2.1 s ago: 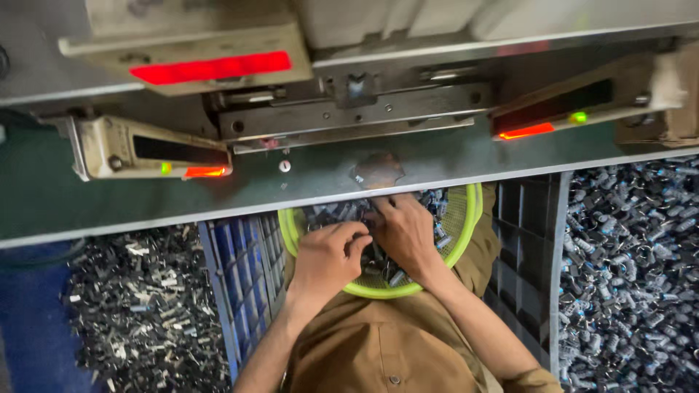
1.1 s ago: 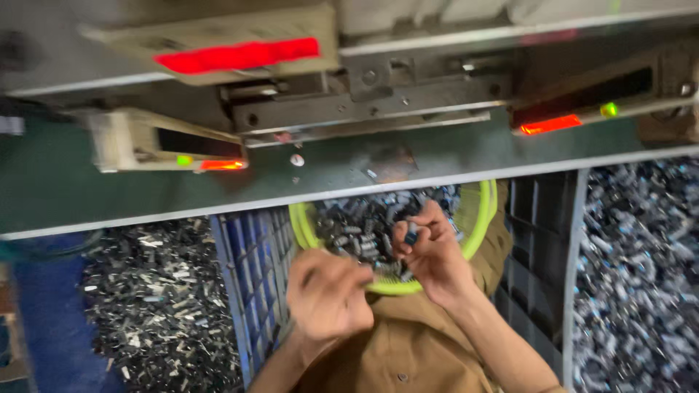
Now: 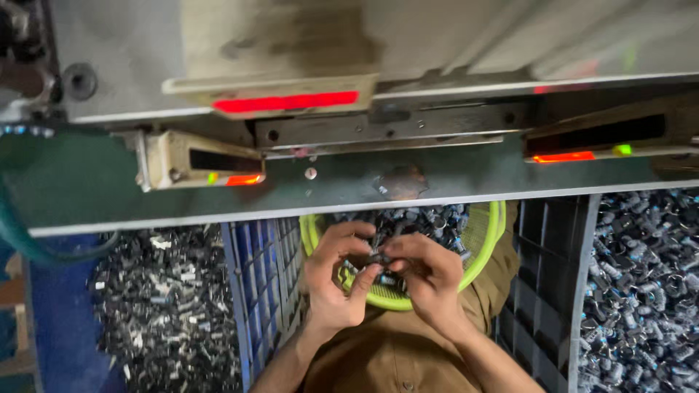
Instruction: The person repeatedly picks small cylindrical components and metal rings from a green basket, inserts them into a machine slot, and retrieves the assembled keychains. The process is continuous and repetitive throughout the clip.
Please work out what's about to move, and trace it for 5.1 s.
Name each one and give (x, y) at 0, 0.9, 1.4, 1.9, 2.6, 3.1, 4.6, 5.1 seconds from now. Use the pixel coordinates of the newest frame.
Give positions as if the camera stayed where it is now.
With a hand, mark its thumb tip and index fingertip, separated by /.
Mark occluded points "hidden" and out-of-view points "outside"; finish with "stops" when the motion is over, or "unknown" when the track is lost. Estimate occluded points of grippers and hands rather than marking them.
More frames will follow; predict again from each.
grey-blue cylindrical component: (380, 259) (392, 101) (387, 99) (387, 99) hidden hidden hidden hidden
grey-blue cylindrical component: hidden hidden hidden (404, 258) (412, 248) (392, 95) hidden hidden
small dark metal clip: hidden hidden hidden (390, 258) (380, 312) hidden hidden hidden
left hand: (376, 267)/(364, 251) (371, 261)/(365, 250) (390, 234)/(385, 231) (385, 259)/(379, 255) (368, 304)/(376, 291) (343, 288)/(364, 289) (376, 261)/(374, 254) (407, 249)/(407, 240)
right hand: (394, 257)/(392, 249) (416, 115)/(409, 98) (440, 180)/(416, 169) (404, 265)/(406, 248) (410, 254)/(420, 237) (409, 103)/(388, 79) (418, 87)/(408, 80) (452, 192)/(427, 184)

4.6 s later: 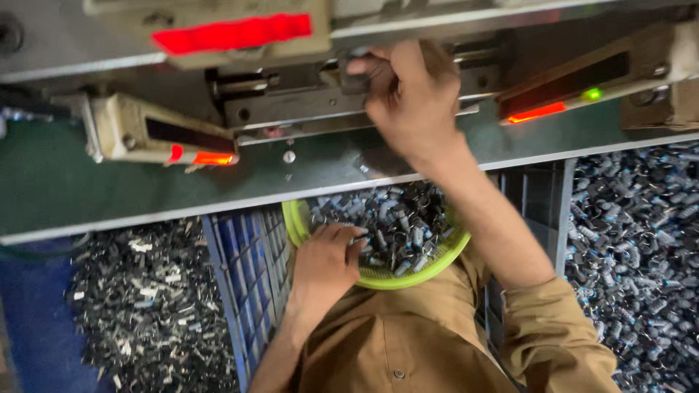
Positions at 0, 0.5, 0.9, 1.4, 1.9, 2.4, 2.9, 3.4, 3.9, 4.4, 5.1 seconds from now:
grey-blue cylindrical component: hidden hidden (404, 239) (410, 225) (358, 63) (358, 69) (358, 69) hidden hidden hidden hidden
grey-blue cylindrical component: hidden hidden hidden hidden hidden hidden (411, 243) (412, 237) (401, 130) (359, 65) (359, 65)
small dark metal clip: hidden hidden hidden hidden hidden hidden hidden (399, 257) (359, 236) hidden hidden
left hand: (360, 244)/(357, 236) (390, 229)/(389, 220) (404, 250)/(391, 235) (366, 288)/(372, 272) (409, 247)/(401, 233) (407, 249)/(413, 241) (400, 248)/(409, 233) (387, 252)/(396, 238) (354, 240)/(359, 237) (322, 248)/(344, 250) (374, 240)/(368, 229)
right hand: (385, 57)/(374, 49) (427, 161)/(402, 154) (415, 231)/(409, 221) (413, 224)/(420, 214) (380, 75)/(371, 59) (426, 152)/(403, 144) (420, 248)/(427, 231) (413, 242)/(428, 230) (407, 131)/(428, 120) (401, 142)/(386, 126) (388, 234)/(404, 222)

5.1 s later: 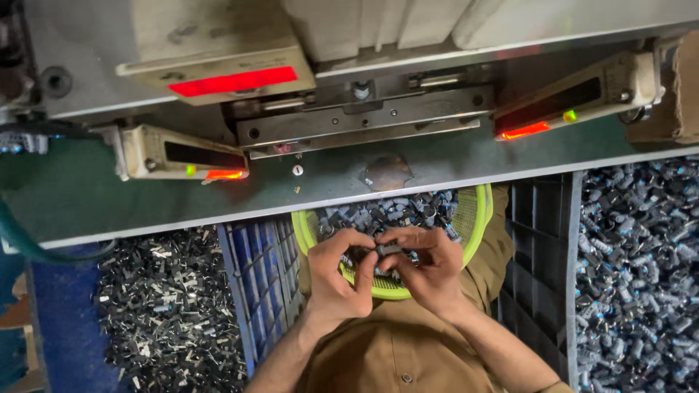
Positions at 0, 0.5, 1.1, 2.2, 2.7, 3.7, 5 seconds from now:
grey-blue cylindrical component: (389, 250) (384, 149) (359, 86) hidden hidden hidden hidden
grey-blue cylindrical component: hidden hidden hidden (419, 211) (363, 83) (365, 87) hidden
grey-blue cylindrical component: hidden hidden hidden hidden hidden (393, 239) (360, 87)
left hand: (377, 255)/(371, 244) (365, 265)/(363, 252) (428, 245)/(433, 228) (357, 250)/(363, 247) (336, 257)/(349, 270) (366, 288)/(369, 276) (364, 253)/(379, 240)
right hand: (393, 249)/(408, 237) (391, 156)/(386, 156) (416, 165)/(397, 142) (418, 211)/(435, 197) (385, 92)/(360, 81) (391, 238)/(406, 230) (392, 261)/(394, 232)

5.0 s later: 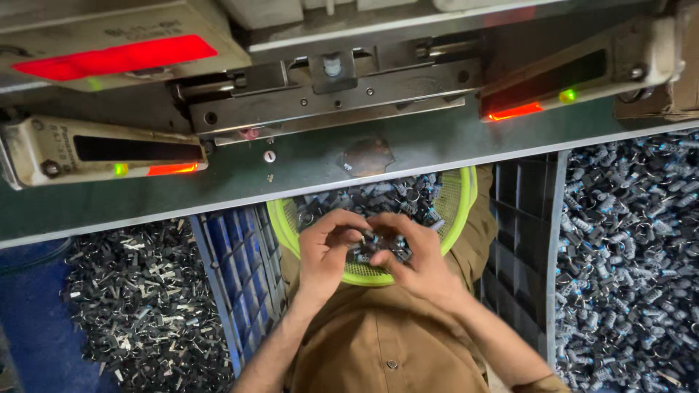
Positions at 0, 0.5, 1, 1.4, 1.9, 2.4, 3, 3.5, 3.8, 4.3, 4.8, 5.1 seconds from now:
grey-blue cylindrical component: (371, 240) (385, 246) (398, 228) (323, 64) (329, 64) (334, 64) hidden hidden hidden hidden hidden hidden
grey-blue cylindrical component: hidden hidden hidden hidden hidden (382, 249) (392, 222) (339, 50) (336, 61) (336, 61) hidden hidden
grey-blue cylindrical component: hidden hidden hidden hidden hidden hidden hidden hidden hidden (372, 249) (387, 233) (373, 190)
left hand: (345, 241)/(360, 228) (368, 260)/(365, 243) (290, 358)/(294, 327) (374, 246)/(373, 240) (399, 249)/(398, 245) (375, 260)/(363, 246) (332, 265)/(328, 258) (308, 279)/(325, 286) (305, 279)/(318, 285) (358, 255)/(350, 245) (271, 329)/(283, 321) (354, 248)/(352, 245)
right hand: (374, 250)/(375, 220) (392, 244)/(395, 232) (404, 224)/(409, 217) (351, 64)/(324, 39) (361, 89)/(330, 55) (394, 243)/(392, 233) (397, 228)/(403, 211) (360, 52)/(345, 45) (389, 109)/(359, 97) (385, 246)/(387, 239) (382, 236)/(392, 219) (366, 113)/(370, 102)

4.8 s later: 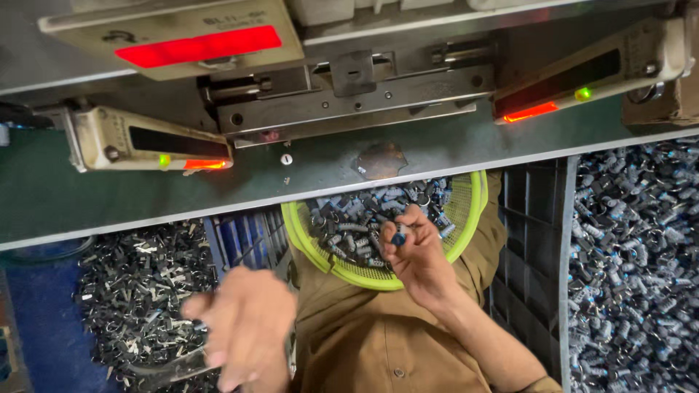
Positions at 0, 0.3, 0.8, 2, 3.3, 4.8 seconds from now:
grey-blue cylindrical component: (399, 237) (387, 193) (353, 70) hidden hidden hidden
grey-blue cylindrical component: hidden hidden hidden (408, 228) (355, 74) hidden
grey-blue cylindrical component: hidden hidden hidden hidden (374, 240) (352, 70)
left hand: (290, 326)/(301, 318) (366, 252)/(364, 249) (379, 260)/(386, 252) (349, 253)/(349, 250) (363, 247)/(354, 239) (362, 258)/(368, 249)
right hand: (394, 240)/(403, 224) (383, 118)/(389, 106) (408, 125)/(388, 113) (403, 230)/(415, 215) (393, 241)/(394, 229) (393, 246)/(382, 229)

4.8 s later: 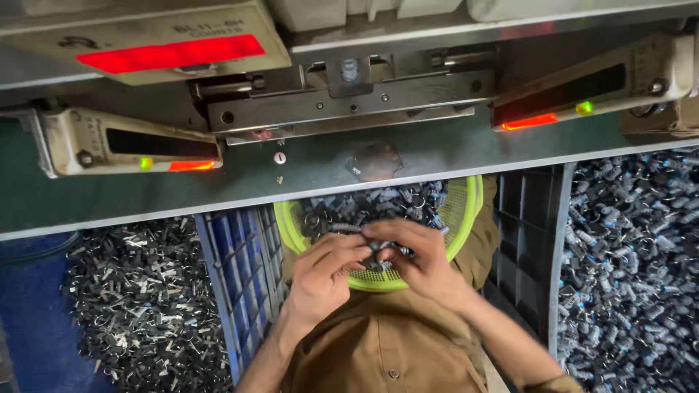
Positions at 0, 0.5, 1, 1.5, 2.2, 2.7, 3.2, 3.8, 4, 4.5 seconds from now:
grey-blue cylindrical component: (375, 248) (393, 245) (417, 190) (348, 64) (355, 64) hidden hidden hidden hidden hidden
grey-blue cylindrical component: hidden hidden hidden hidden (382, 229) (391, 211) (341, 61) (350, 69) stops
grey-blue cylindrical component: hidden hidden hidden hidden hidden hidden hidden (380, 240) (385, 250) (396, 232)
left hand: (355, 260)/(361, 251) (380, 256)/(373, 239) (350, 249)/(350, 241) (333, 253)/(355, 257) (366, 243)/(358, 231) (181, 352)/(192, 348) (368, 240)/(370, 231) (364, 262)/(365, 251) (376, 257)/(371, 246) (364, 279)/(378, 263)
right hand: (387, 248)/(376, 231) (406, 243)/(417, 238) (416, 191)/(439, 182) (378, 74)/(351, 64) (396, 236)/(398, 220) (391, 210)/(405, 210) (373, 71)/(354, 61) (394, 253)/(397, 232) (408, 249)/(401, 241) (399, 230)/(405, 226)

